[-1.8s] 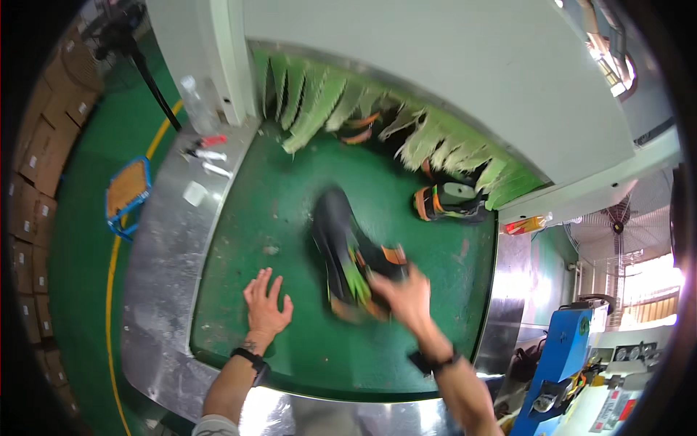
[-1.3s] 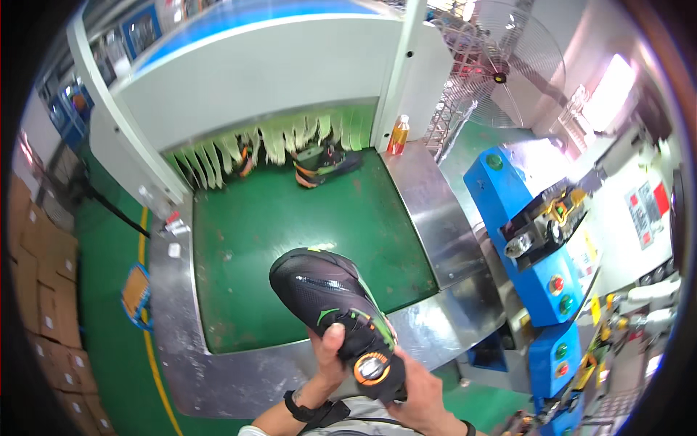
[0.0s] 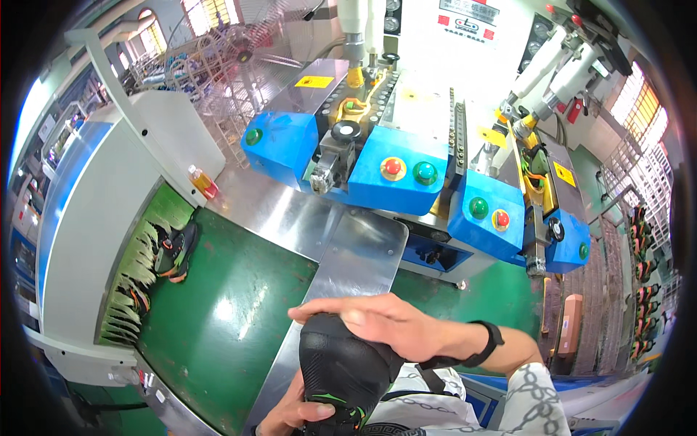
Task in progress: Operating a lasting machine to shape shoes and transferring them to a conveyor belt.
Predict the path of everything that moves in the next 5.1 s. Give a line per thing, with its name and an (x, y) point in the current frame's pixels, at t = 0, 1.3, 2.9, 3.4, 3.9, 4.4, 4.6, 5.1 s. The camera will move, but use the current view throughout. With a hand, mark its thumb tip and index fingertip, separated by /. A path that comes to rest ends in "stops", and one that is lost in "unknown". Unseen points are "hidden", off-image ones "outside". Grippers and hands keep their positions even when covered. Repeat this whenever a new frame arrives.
black sneaker with green and orange trim: (343, 376) (467, 254) (417, 290) (414, 283) (395, 285) (366, 284) (332, 296) (325, 299)
left hand: (324, 400)/(339, 353) (455, 260)/(444, 247) (428, 354)/(409, 339) (416, 342)/(405, 328) (367, 308)/(359, 300) (359, 328)/(339, 316) (349, 319)/(323, 309) (266, 340)/(251, 333)
right hand: (345, 322)/(309, 312) (484, 307)/(477, 267) (537, 155)/(536, 155) (530, 170)/(535, 165) (458, 193)/(470, 163) (454, 256)/(422, 208) (561, 359)/(552, 337) (236, 283)/(238, 267)

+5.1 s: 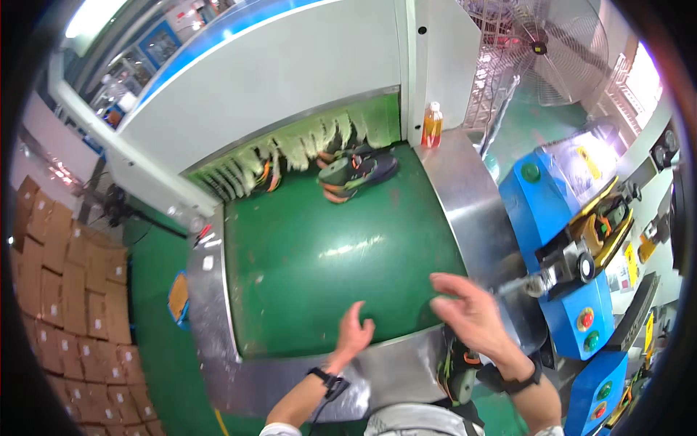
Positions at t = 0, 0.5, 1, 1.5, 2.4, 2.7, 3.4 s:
black sneaker with green and orange trim: (357, 174) (350, 179) (378, 361) (470, 415) (490, 424) (491, 425) outside
left hand: (369, 321)/(361, 303) (315, 302)/(308, 287) (357, 332)/(384, 326) outside/(447, 401) (459, 395)/(489, 352) (481, 402)/(489, 359) outside/(493, 369)
right hand: (442, 311)/(447, 284) (364, 194)/(362, 173) (410, 365)/(383, 326) outside/(494, 426) outside/(512, 423) outside/(505, 430) outside

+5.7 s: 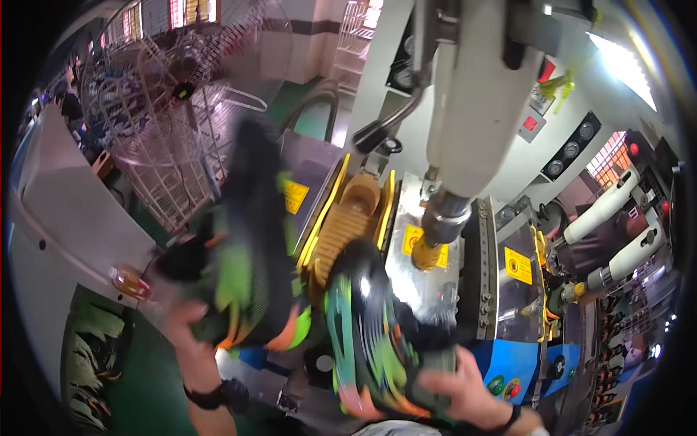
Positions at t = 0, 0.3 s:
black sneaker with green and orange trim: (381, 338) (349, 232)
black sneaker with green and orange trim: (245, 251) (161, 365)
left hand: (211, 287)/(201, 252) (170, 418)/(151, 422)
right hand: (423, 403)/(423, 360) (356, 229)/(362, 227)

